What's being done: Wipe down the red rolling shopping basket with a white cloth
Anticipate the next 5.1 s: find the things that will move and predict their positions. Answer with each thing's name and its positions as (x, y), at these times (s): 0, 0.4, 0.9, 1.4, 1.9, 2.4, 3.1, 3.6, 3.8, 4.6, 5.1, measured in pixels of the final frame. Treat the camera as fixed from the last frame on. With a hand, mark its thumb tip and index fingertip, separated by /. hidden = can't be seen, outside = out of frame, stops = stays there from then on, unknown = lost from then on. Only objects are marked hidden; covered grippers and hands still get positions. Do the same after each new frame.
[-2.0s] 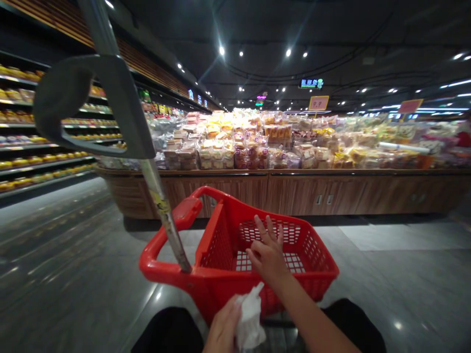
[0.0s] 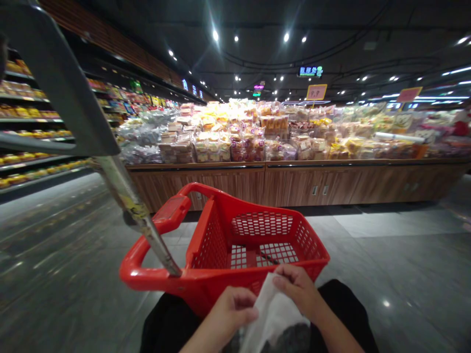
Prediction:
red shopping cart with flag pole: (238, 249) (238, 249) (238, 249) (238, 249) (238, 245) (239, 243) (240, 242) (242, 240) (242, 238) (240, 237) (240, 234)
white cloth: (272, 316) (254, 301) (265, 309) (276, 259) (228, 261) (218, 262) (214, 255) (212, 251) (237, 254) (273, 261) (274, 260)
left hand: (261, 312)/(261, 308) (252, 291)/(245, 302) (253, 301)/(251, 305) (182, 289)/(177, 279) (192, 253)/(179, 256) (191, 249)/(179, 251) (191, 242)/(182, 244) (192, 237)/(185, 239) (189, 232)/(183, 234) (184, 225)/(178, 226) (246, 247)/(243, 249)
right hand: (275, 277)/(277, 286) (276, 288)/(261, 272) (272, 312)/(261, 294) (283, 268)/(276, 251) (224, 288)/(222, 258) (229, 265)/(217, 254) (229, 261)/(215, 249) (222, 255)/(212, 244) (250, 260)/(238, 247) (290, 267)/(273, 253) (285, 261)/(273, 251)

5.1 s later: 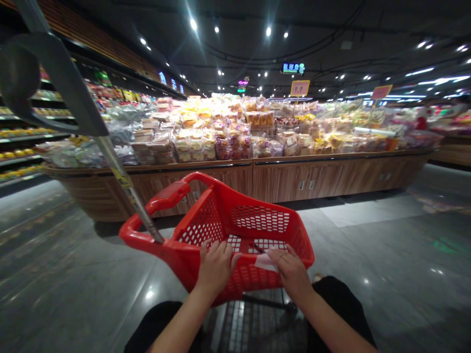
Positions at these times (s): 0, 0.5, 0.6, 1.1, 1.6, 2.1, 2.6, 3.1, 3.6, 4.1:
red shopping cart with flag pole: (230, 239) (228, 232) (229, 232) (228, 231) (227, 231) (224, 228) (224, 228) (223, 228) stops
white cloth: (266, 262) (278, 257) (281, 257) (286, 253) (284, 254) (270, 259) (281, 260) (283, 245) (281, 250) (278, 251)
left hand: (237, 253)/(233, 255) (232, 243)/(225, 244) (232, 241)/(225, 244) (232, 239)/(224, 241) (229, 238)/(221, 239) (220, 236)/(213, 237) (255, 256)/(257, 248) (267, 267)/(261, 263) (260, 272)/(253, 269) (248, 278)/(243, 272)
right hand: (278, 262)/(265, 253) (292, 261)/(278, 250) (294, 260)/(280, 248) (299, 261)/(282, 248) (298, 262)/(282, 248) (285, 270)/(269, 255) (288, 269)/(280, 259) (290, 251)/(283, 249) (284, 261)/(278, 258) (281, 258)/(277, 258)

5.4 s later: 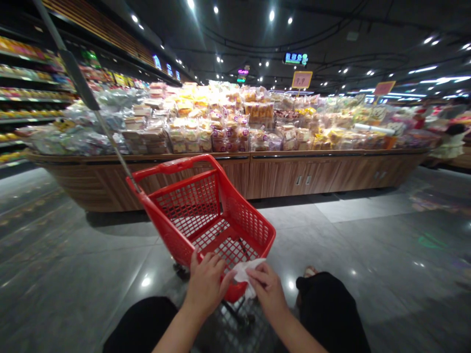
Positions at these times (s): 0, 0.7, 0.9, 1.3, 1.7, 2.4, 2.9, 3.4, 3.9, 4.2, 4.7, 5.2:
red shopping cart with flag pole: (210, 227) (209, 228) (208, 228) (205, 228) (205, 230) (200, 242) (197, 248) (198, 245) (195, 242) stops
white cloth: (247, 272) (254, 260) (264, 247) (263, 242) (257, 248) (250, 248) (256, 251) (241, 268) (232, 280) (227, 267) (221, 267) (218, 261)
left hand: (233, 270)/(228, 270) (257, 277)/(244, 281) (248, 278)/(239, 284) (238, 281)/(232, 290) (233, 287)/(227, 297) (216, 308)/(207, 320) (194, 330)/(182, 337) (232, 297)/(227, 305) (222, 301)/(216, 310) (218, 302)/(211, 312) (210, 306)/(201, 314) (204, 312)/(191, 317)
right hand: (249, 279)/(242, 277) (259, 259)/(253, 258) (265, 251)/(260, 249) (266, 247)/(261, 245) (264, 247)/(259, 247) (255, 244)/(253, 244) (259, 260)/(254, 257) (239, 270)/(236, 275) (230, 281)/(226, 288) (229, 262)/(225, 267) (221, 266)/(217, 272) (217, 271)/(210, 275)

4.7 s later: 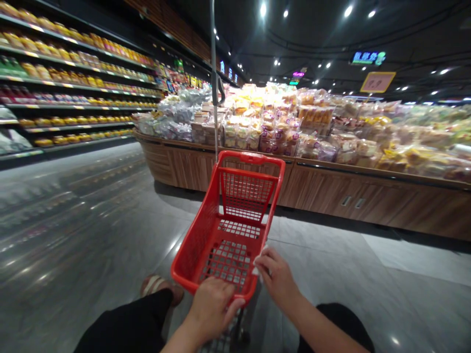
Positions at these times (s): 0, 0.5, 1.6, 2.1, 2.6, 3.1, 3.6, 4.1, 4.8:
red shopping cart with flag pole: (235, 228) (234, 228) (229, 229) (226, 228) (226, 234) (229, 237) (230, 235) (231, 234) (234, 235)
white cloth: (258, 265) (256, 258) (240, 269) (241, 262) (246, 255) (245, 256) (245, 251) (274, 221) (256, 238)
left hand: (241, 298)/(231, 301) (235, 301)/(223, 300) (232, 294)/(226, 303) (229, 296)/(222, 305) (213, 315)/(206, 324) (203, 312)/(195, 322) (216, 301)/(211, 295) (218, 278)/(218, 285) (204, 272)/(202, 275)
right hand: (258, 264)/(253, 268) (253, 267)/(247, 269) (237, 286)/(230, 288) (236, 288)/(229, 286) (244, 270)/(239, 275) (244, 271)/(235, 272) (241, 267)/(233, 267) (271, 234)/(262, 231) (259, 248)/(248, 244)

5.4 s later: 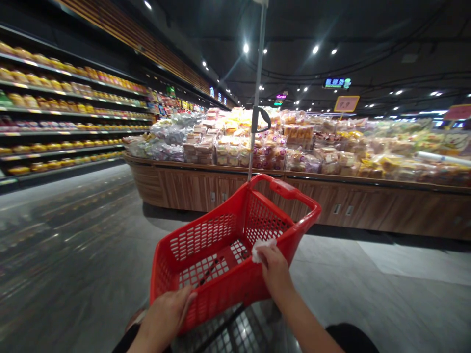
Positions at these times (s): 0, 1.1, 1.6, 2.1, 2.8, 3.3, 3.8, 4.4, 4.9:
red shopping cart with flag pole: (230, 254) (230, 250) (229, 247) (230, 245) (231, 243) (235, 240) (233, 239) (229, 240) (230, 243)
white cloth: (262, 249) (262, 243) (275, 237) (282, 234) (304, 229) (280, 234) (288, 234) (300, 238) (266, 237)
left hand: (193, 293)/(191, 299) (224, 261)/(219, 266) (221, 259)/(218, 263) (218, 255)/(214, 261) (213, 254)/(208, 261) (268, 240)/(262, 241) (263, 239)/(256, 243) (246, 242)/(238, 243) (249, 245)/(238, 247)
right hand: (266, 257)/(256, 253) (271, 253)/(260, 253) (283, 243)/(272, 241) (288, 242)/(278, 235) (308, 237)/(297, 231) (286, 248)/(275, 243) (294, 246)/(284, 238) (302, 249)/(293, 246) (272, 232)/(262, 239)

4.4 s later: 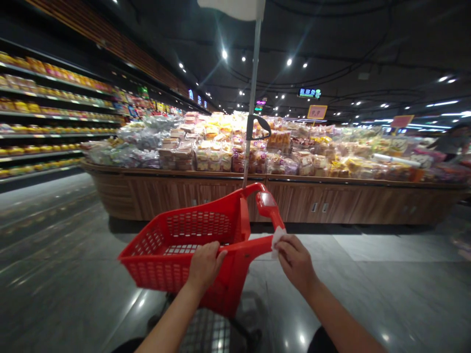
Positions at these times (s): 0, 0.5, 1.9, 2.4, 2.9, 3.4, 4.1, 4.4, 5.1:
white cloth: (278, 240) (246, 243) (265, 215) (267, 217) (273, 264) (291, 244) (279, 224) (265, 237) (266, 209)
left hand: (227, 250)/(219, 253) (231, 254)/(219, 257) (229, 256)/(217, 259) (229, 256)/(217, 259) (224, 259)/(214, 262) (225, 259)/(216, 261) (214, 266)/(211, 259) (261, 269)/(249, 263) (254, 268)/(239, 278)
right hand: (281, 251)/(272, 250) (252, 238)/(243, 246) (272, 228)/(273, 235) (273, 226)/(271, 232) (270, 278)/(264, 268) (296, 251)/(292, 244) (280, 225)/(278, 225) (268, 234)/(265, 234) (269, 213)/(263, 216)

